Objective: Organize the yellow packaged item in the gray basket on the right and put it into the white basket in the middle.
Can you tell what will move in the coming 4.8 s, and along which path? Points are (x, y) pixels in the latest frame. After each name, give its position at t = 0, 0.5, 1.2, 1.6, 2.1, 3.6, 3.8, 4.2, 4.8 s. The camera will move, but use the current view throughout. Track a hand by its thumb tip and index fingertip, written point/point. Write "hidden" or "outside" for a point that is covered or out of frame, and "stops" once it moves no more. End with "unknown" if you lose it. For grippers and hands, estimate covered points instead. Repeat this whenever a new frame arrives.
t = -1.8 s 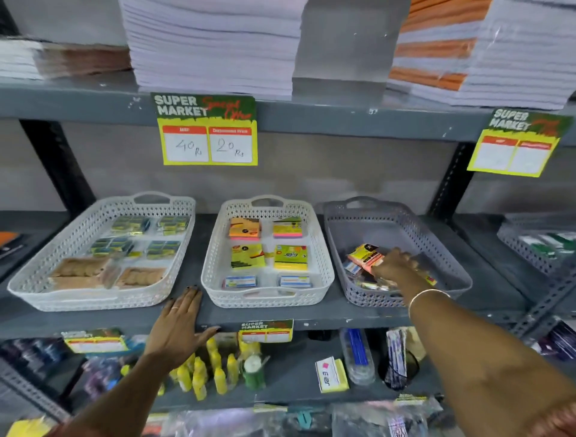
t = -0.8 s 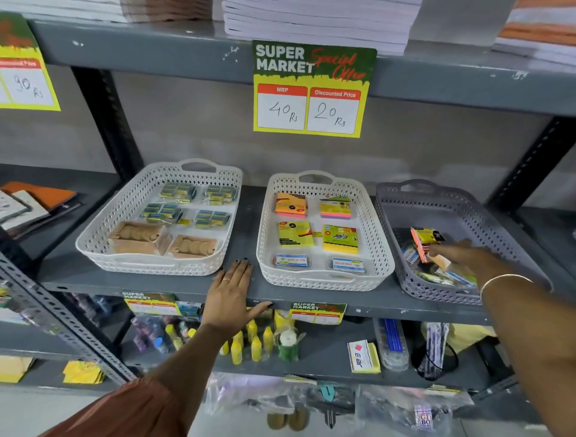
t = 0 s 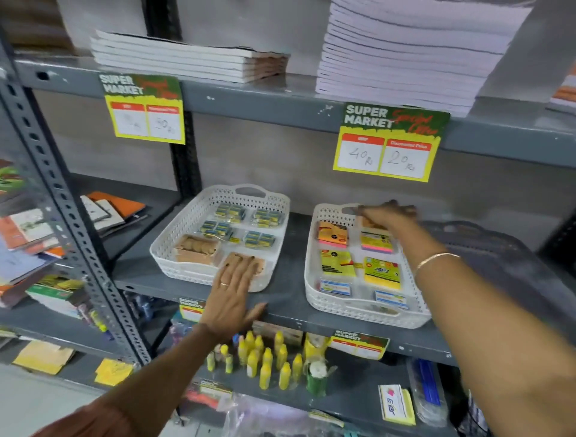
light brown packaged item: (369, 223) (242, 256) (248, 256) stops
clear pack of green and blue items: hidden hidden hidden hidden hidden (378, 247) (323, 222) (249, 222) (243, 232)
left hand: (264, 289)/(245, 262) (212, 275)/(185, 253) (228, 277)/(206, 242) (316, 310)/(297, 268) (316, 318)/(291, 288) (314, 323)/(297, 286) (287, 303)/(274, 264) (221, 270)/(203, 241) (220, 273)/(206, 237)
right hand: (342, 205)/(373, 211) (226, 247)/(235, 247) (247, 215)/(270, 220) (402, 233)/(408, 230) (468, 311)/(474, 295) (358, 243)/(370, 237) (305, 225)/(320, 214) (243, 235)/(250, 219) (242, 241)/(252, 221)

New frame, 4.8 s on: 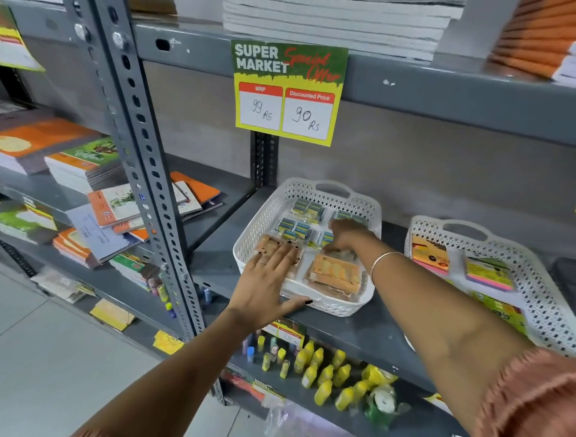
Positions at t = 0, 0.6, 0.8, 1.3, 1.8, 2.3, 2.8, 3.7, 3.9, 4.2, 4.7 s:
clear pack of green and blue items: (331, 241) (346, 247) stops
yellow and orange sticky note pack: hidden hidden hidden outside outside (505, 306) (497, 309) (501, 312) stops
clear pin box with blue label: hidden hidden hidden hidden hidden hidden hidden outside outside (537, 294) (488, 332)
left hand: (311, 293)/(294, 245) (387, 305)/(354, 252) (492, 359)/(449, 295) (503, 372)/(453, 319) (504, 370)/(453, 321) (505, 372)/(455, 322) (512, 380)/(466, 317) (511, 377)/(460, 320) (517, 381)/(466, 316) (528, 390)/(474, 313) (529, 392)/(472, 313)
right hand: (324, 249)/(334, 226) (517, 262)/(525, 253) outside outside outside (509, 332)/(516, 298) (502, 325)/(515, 283) outside outside (553, 321)/(551, 300) (514, 361)/(490, 331)

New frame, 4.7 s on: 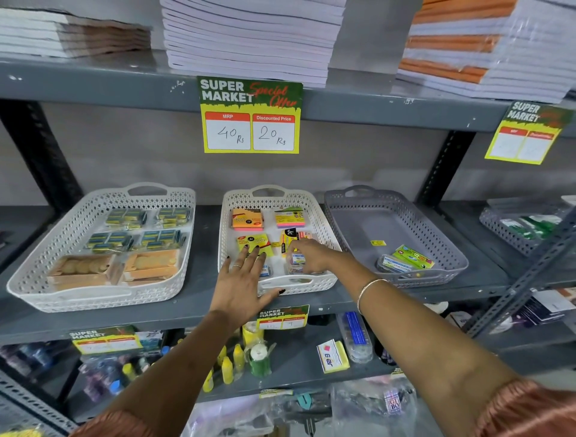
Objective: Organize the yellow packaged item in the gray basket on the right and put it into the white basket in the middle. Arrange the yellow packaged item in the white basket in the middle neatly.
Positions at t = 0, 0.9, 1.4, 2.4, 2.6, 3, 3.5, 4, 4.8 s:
clear pin box with blue and white label: (393, 264) (383, 263) (292, 220) (253, 264) stops
yellow-green sticky note pack: (413, 258) (413, 258) (413, 258) (413, 258) (413, 258) (407, 257) (406, 258) (321, 195) (240, 241)
left hand: (282, 283)/(262, 249) (283, 282)/(262, 250) (264, 283)/(241, 244) (269, 283)/(240, 254) (309, 289)/(283, 251) (330, 286)/(301, 264) (333, 291)/(314, 246) (265, 280)/(235, 243) (235, 301)/(213, 291)
right hand: (305, 271)/(290, 257) (393, 261)/(397, 250) (294, 230)/(301, 213) (271, 259)/(272, 231) (328, 238)/(334, 227) (403, 266)/(413, 251) (397, 269)/(412, 253) (311, 198)/(328, 197) (236, 244)/(260, 238)

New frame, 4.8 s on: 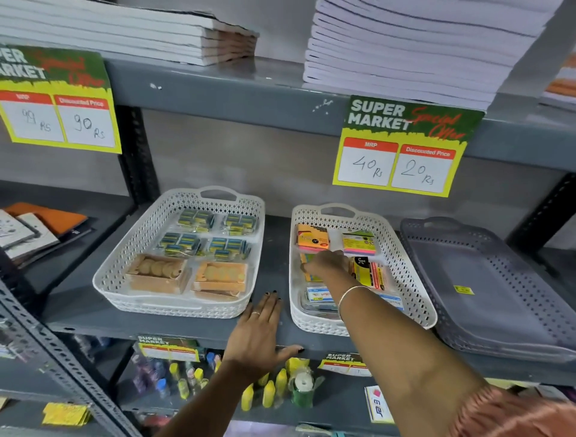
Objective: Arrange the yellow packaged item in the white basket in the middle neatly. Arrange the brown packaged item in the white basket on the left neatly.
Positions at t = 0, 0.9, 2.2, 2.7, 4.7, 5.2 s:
yellow-green sticky note pack: (311, 266) (328, 271) (329, 269) (328, 269) (318, 267) (318, 267)
left hand: (301, 335)/(274, 314) (328, 289)/(312, 258) (328, 283)/(323, 253) (322, 283)/(323, 253) unknown
right hand: (302, 265)/(325, 262) (368, 277)/(375, 269) (364, 287)/(351, 254) (351, 273)/(374, 258) (212, 293)/(212, 267) (197, 279)/(212, 255)

